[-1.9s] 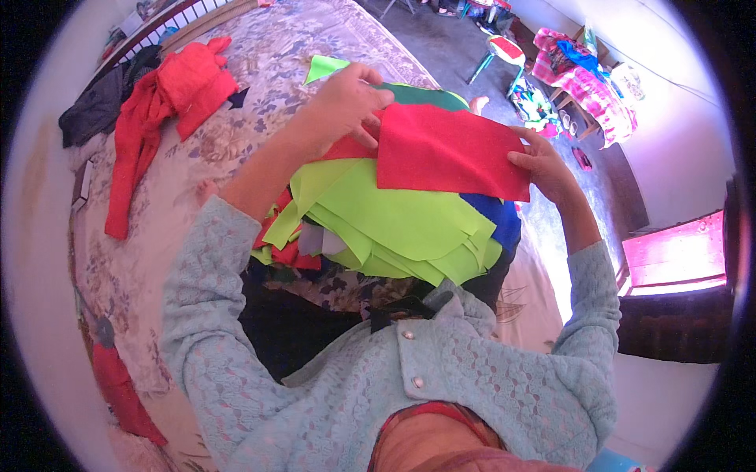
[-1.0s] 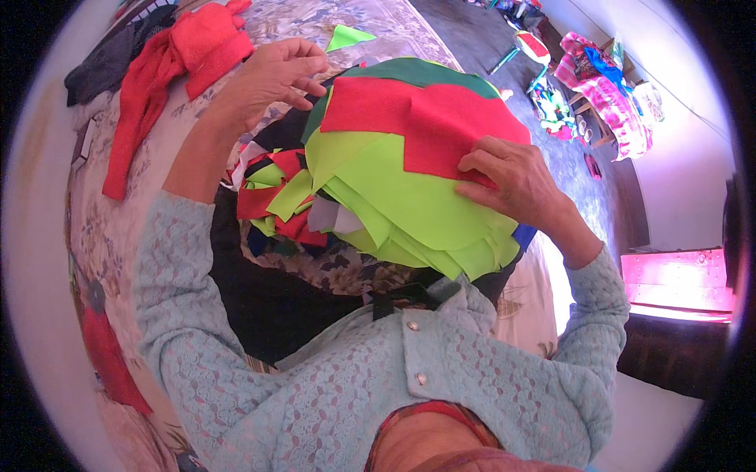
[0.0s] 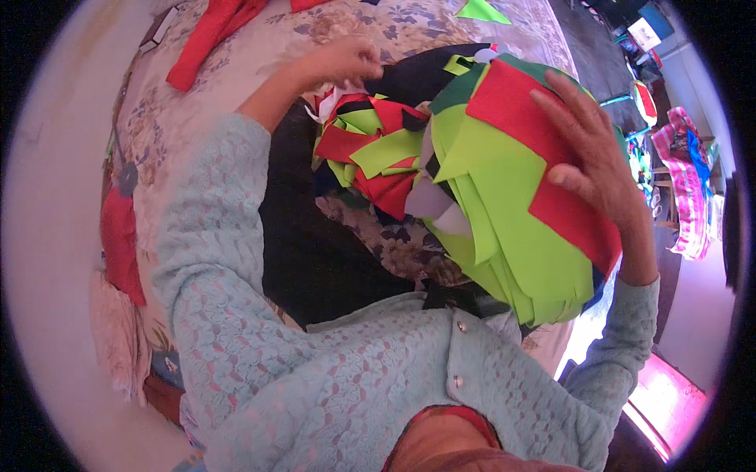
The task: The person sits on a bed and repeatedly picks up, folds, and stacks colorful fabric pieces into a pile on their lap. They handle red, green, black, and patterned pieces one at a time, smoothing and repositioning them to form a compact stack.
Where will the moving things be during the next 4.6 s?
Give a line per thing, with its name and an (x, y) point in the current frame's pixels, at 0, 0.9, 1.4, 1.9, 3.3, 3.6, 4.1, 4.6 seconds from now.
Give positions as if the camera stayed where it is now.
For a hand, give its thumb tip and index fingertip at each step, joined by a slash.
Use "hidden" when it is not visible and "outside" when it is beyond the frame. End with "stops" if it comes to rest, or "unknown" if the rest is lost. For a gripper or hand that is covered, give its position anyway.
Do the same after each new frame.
red and lime green fabric pair: (345, 142) (363, 61) (427, 37) (623, 104) (566, 273) stops
lime green fabric scrap: hidden hidden hidden hidden hidden (385, 121) (371, 130) (378, 84)
left hand: (379, 79)/(374, 74) (356, 47)/(362, 51) outside outside (372, 46)/(367, 46) (380, 98)/(372, 88) (369, 128)/(368, 113) (377, 70)/(374, 68)
right hand: (549, 185)/(542, 95) (532, 178)/(529, 104) (539, 180)/(547, 86) (633, 184)/(602, 103) (526, 163)/(518, 75) (476, 159)/(466, 85) (464, 167)/(461, 100) (472, 159)/(470, 87)

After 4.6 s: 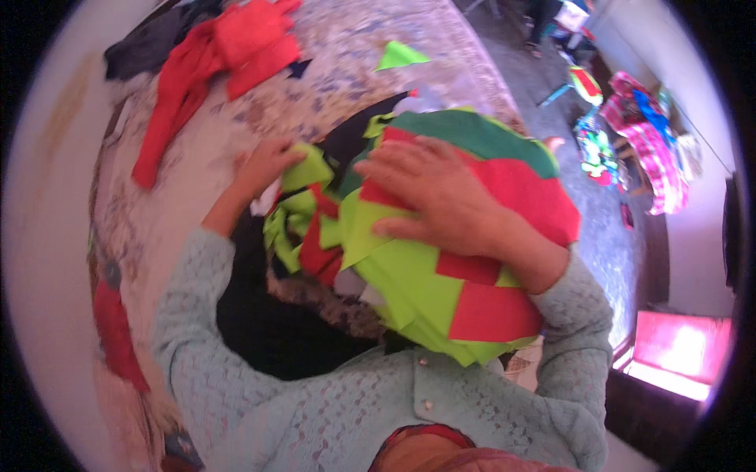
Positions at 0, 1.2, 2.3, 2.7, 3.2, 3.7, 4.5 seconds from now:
lime green fabric scrap: (305, 169) (349, 163) hidden hidden hidden hidden hidden
red angular fabric piece: hidden (316, 205) (308, 191) (281, 177) (279, 161) (282, 136) (313, 170)
left hand: (300, 157)/(299, 154) (344, 130)/(354, 120) (308, 205)/(309, 191) (278, 181)/(273, 165) (252, 155)/(252, 139) (248, 125)/(257, 105) (326, 147)/(329, 102)
right hand: (381, 232)/(366, 164) (397, 194)/(393, 116) (382, 217)/(366, 166) (382, 218)/(366, 163) (377, 216)/(363, 163) (381, 206)/(364, 150) (389, 232)/(381, 131)

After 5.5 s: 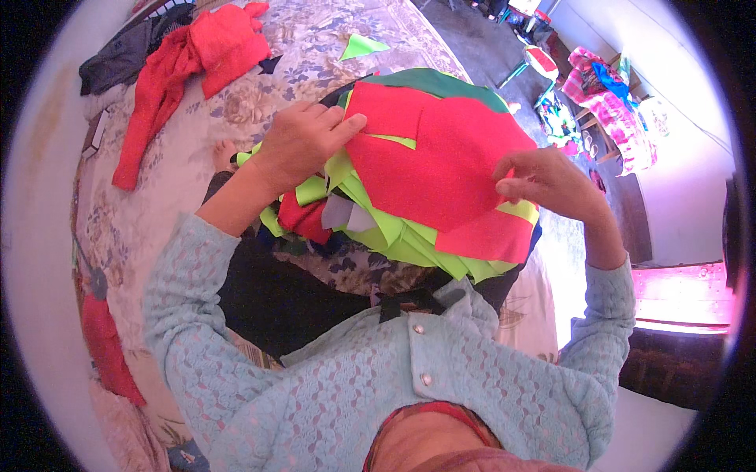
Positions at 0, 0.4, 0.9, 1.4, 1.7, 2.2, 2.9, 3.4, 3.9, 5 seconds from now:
long lime green fabric strip: hidden hidden (307, 121) (277, 134) (283, 120) stops
left hand: (339, 134)/(359, 117) (305, 122)/(318, 107) (295, 155)/(295, 141) (292, 185)/(288, 163) (296, 117)/(288, 99) (437, 137)/(426, 81) (438, 131)/(425, 73) (440, 134)/(429, 86) (413, 125)/(401, 76) (416, 134)/(403, 87)
right hand: (499, 186)/(503, 180) (422, 161)/(403, 78) (344, 180)/(321, 131) (345, 183)/(328, 145) (343, 164)/(321, 114) (465, 115)/(469, 67) (478, 103)/(471, 63) (460, 121)/(462, 86) (487, 94)/(486, 56) (446, 99)/(445, 61)

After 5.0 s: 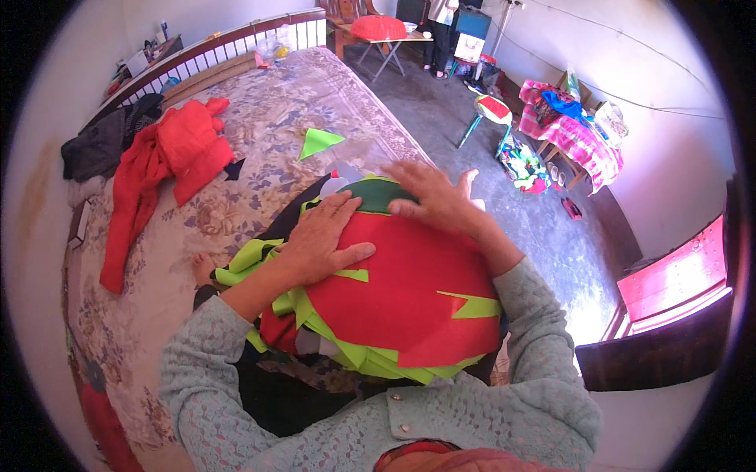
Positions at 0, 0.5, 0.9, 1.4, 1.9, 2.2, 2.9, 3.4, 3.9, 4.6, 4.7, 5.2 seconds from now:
right hand: (390, 211)/(387, 166) (386, 222)/(379, 183) (410, 221)/(409, 178) (414, 219)/(410, 182) (426, 217)/(422, 181) (426, 216)/(421, 185) (426, 215)/(421, 184) (384, 238)/(378, 191) (384, 239)/(378, 192) (399, 277)/(385, 207) (397, 291)/(385, 223) (388, 288)/(384, 223)

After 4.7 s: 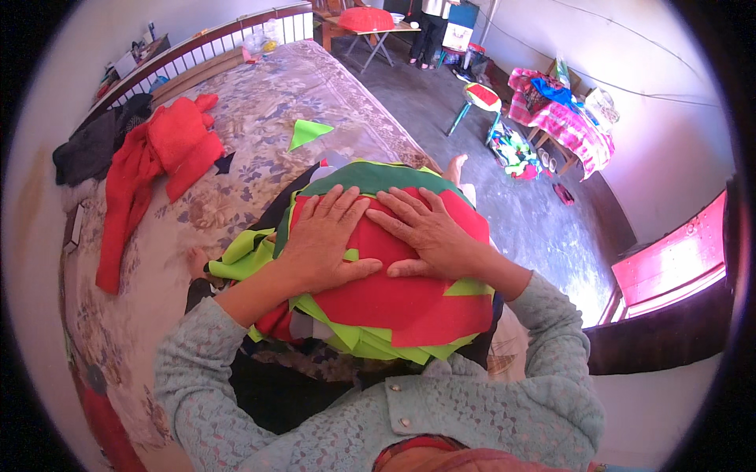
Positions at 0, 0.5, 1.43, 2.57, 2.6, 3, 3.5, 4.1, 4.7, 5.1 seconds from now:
left hand: (374, 264)/(361, 199) (375, 291)/(367, 212) unknown
right hand: (388, 271)/(374, 204) (379, 269)/(373, 204) (424, 292)/(422, 232) (394, 222)/(389, 179) (396, 221)/(391, 178) (457, 206)/(448, 178) (459, 304)/(451, 224) (428, 307)/(426, 248) (437, 291)/(431, 246) (436, 296)/(426, 242)

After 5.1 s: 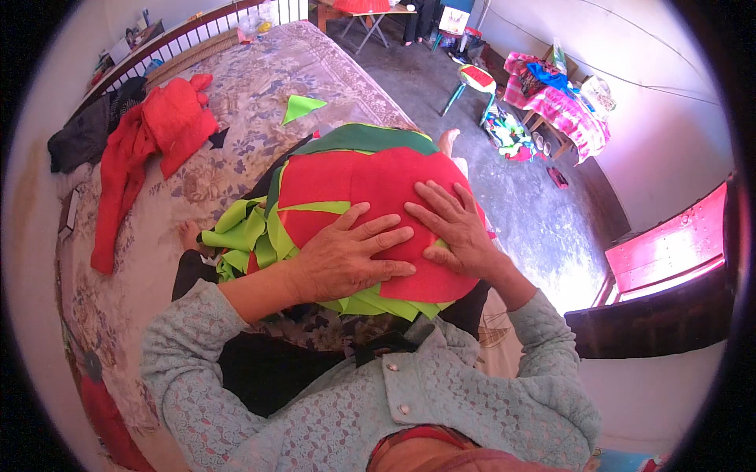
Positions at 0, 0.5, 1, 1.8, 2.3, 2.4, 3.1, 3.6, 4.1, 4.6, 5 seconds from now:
long lime green fabric strip: (229, 223) (229, 223) (229, 223) (231, 204) (233, 210) stops
small lime green fabric piece: hidden hidden hidden hidden (246, 210) (248, 207) (247, 208) (249, 160) (324, 176) (339, 183) (353, 170)
left hand: (382, 277)/(407, 269) (380, 274)/(403, 260) (268, 168)/(273, 152) (257, 236)/(243, 234) (246, 233)/(244, 226) (243, 229)/(241, 223) (236, 219)/(236, 212) (238, 155)/(238, 142) (309, 169)/(310, 157) (323, 176)/(331, 159) (320, 175)/(325, 151)
right hand: (425, 251)/(415, 199) (423, 249)/(409, 200) (364, 204)/(338, 145) (325, 230)/(301, 189) stops

